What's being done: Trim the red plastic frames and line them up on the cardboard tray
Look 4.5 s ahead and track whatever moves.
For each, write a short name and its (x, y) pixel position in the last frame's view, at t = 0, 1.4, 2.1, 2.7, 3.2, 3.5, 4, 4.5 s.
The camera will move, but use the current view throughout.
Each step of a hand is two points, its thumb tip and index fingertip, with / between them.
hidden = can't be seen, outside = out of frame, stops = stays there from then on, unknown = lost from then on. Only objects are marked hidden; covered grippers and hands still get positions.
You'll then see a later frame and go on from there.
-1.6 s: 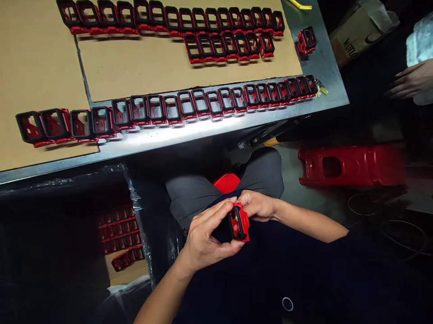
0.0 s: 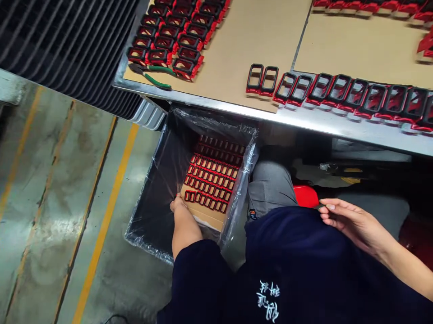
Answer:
short row of red and black frames: outside outside outside outside outside (418, 29) (382, 9) (401, 8)
right hand: (327, 208)/(321, 202) (419, 233)/(394, 225) outside outside outside outside outside outside

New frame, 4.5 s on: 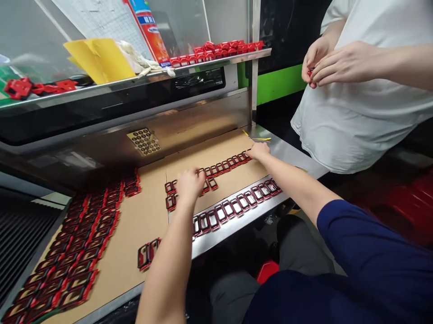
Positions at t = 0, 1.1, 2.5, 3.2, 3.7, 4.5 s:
small group of red and black frames: (252, 154) (255, 163) (230, 176) stops
red and black plastic frame: (154, 251) (154, 251) (154, 251) (154, 251) (191, 255) (265, 264)
red and black plastic frame: (143, 257) (143, 257) (143, 257) (157, 250) (190, 261) (257, 282)
left hand: (201, 173)/(200, 172) (137, 218)/(135, 213) (239, 268)/(241, 270) (166, 262)/(161, 235) unknown
right hand: (246, 153)/(253, 151) (251, 163)/(259, 159) (278, 250)/(281, 256) (279, 254)/(278, 255) (281, 252)/(281, 252) (265, 272)/(264, 277)

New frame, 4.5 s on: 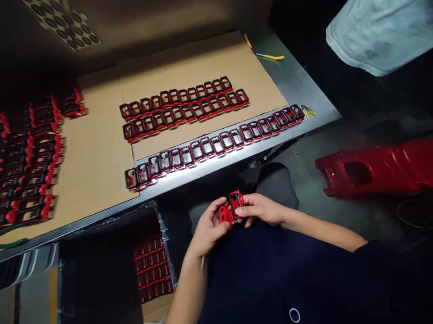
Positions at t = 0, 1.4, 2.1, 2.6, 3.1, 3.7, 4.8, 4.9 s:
red and black plastic frame: (237, 203) (240, 215) (236, 213) (239, 214) (240, 215) (240, 216) stops
red and black plastic frame: (225, 216) (228, 225) (225, 225) (229, 224) (229, 222) (225, 225) stops
left hand: (229, 221)/(226, 199) (230, 212)/(230, 203) (245, 227)/(229, 200) (240, 226)/(235, 199) (239, 227)/(224, 199) (243, 231)/(219, 200) (248, 235)/(217, 203) (249, 235)/(219, 202)
right hand: (233, 213)/(233, 214) (241, 214)/(241, 218) (244, 216)/(240, 216) (249, 210)/(242, 209) (242, 217)/(241, 214) (246, 218)/(238, 214) (247, 223)/(235, 224) (247, 223)/(236, 225)

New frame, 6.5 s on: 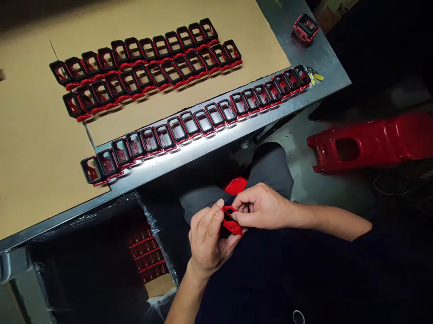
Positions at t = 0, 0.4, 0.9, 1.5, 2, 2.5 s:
red and black plastic frame: (231, 221) (233, 226) (234, 228) (234, 229) (234, 231) (229, 226)
left hand: (241, 226)/(222, 210) (242, 231)/(224, 213) (242, 232)/(225, 217) (245, 236)/(226, 216) stops
right hand: (235, 217)/(234, 219) (241, 221)/(236, 228) (239, 224)/(239, 227) (242, 223)/(239, 230) (243, 226)/(240, 234) (248, 202)/(248, 210)

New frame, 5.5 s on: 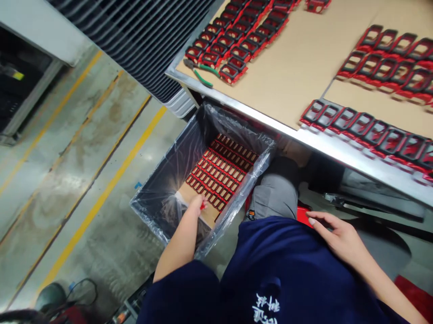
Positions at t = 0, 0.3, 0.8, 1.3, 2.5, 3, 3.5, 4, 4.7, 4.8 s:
red and black plastic frame: hidden (337, 198) outside (431, 261) outside outside outside outside outside outside
left hand: (212, 187)/(211, 187) (338, 199)/(329, 185) outside outside/(431, 235) outside/(402, 232) (430, 276)/outside (425, 274)/outside (421, 274)/outside outside outside
right hand: (309, 220)/(306, 216) (330, 231)/(325, 216) outside/(431, 284) outside/(419, 276) outside outside outside outside outside outside

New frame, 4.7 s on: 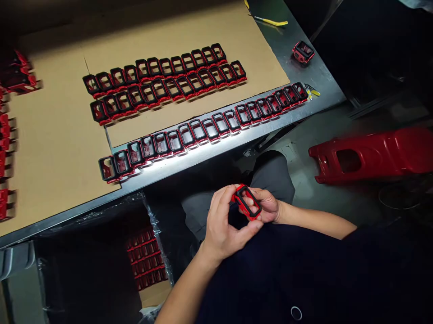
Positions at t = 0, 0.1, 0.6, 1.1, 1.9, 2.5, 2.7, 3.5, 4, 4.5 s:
red and black plastic frame: (248, 202) (246, 200) (238, 198) (228, 207) (224, 211) (224, 216) (228, 218) (231, 216) stops
left hand: (260, 220)/(236, 184) (260, 215)/(238, 182) (245, 208)/(225, 176) (226, 220)/(226, 193) (235, 228)/(216, 196) (209, 212)/(235, 211) (212, 209)/(238, 222) (216, 203)/(242, 214) (215, 205)/(240, 214) (217, 204)/(240, 218)
right hand: (249, 193)/(242, 195) (245, 191)/(242, 196) (244, 193)/(234, 196) (233, 211)/(227, 211) (232, 218)/(232, 213) (237, 205)/(235, 200) (237, 215)/(233, 209) (235, 216)/(237, 213) (237, 217)/(238, 212) (236, 219)/(237, 213)

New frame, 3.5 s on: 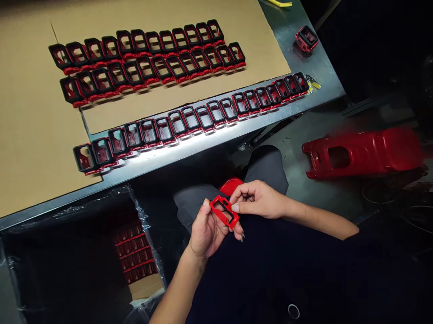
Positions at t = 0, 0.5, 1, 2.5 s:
left hand: (209, 198)/(237, 209) (208, 200)/(234, 210) (211, 199)/(235, 213) (236, 226)/(215, 196)

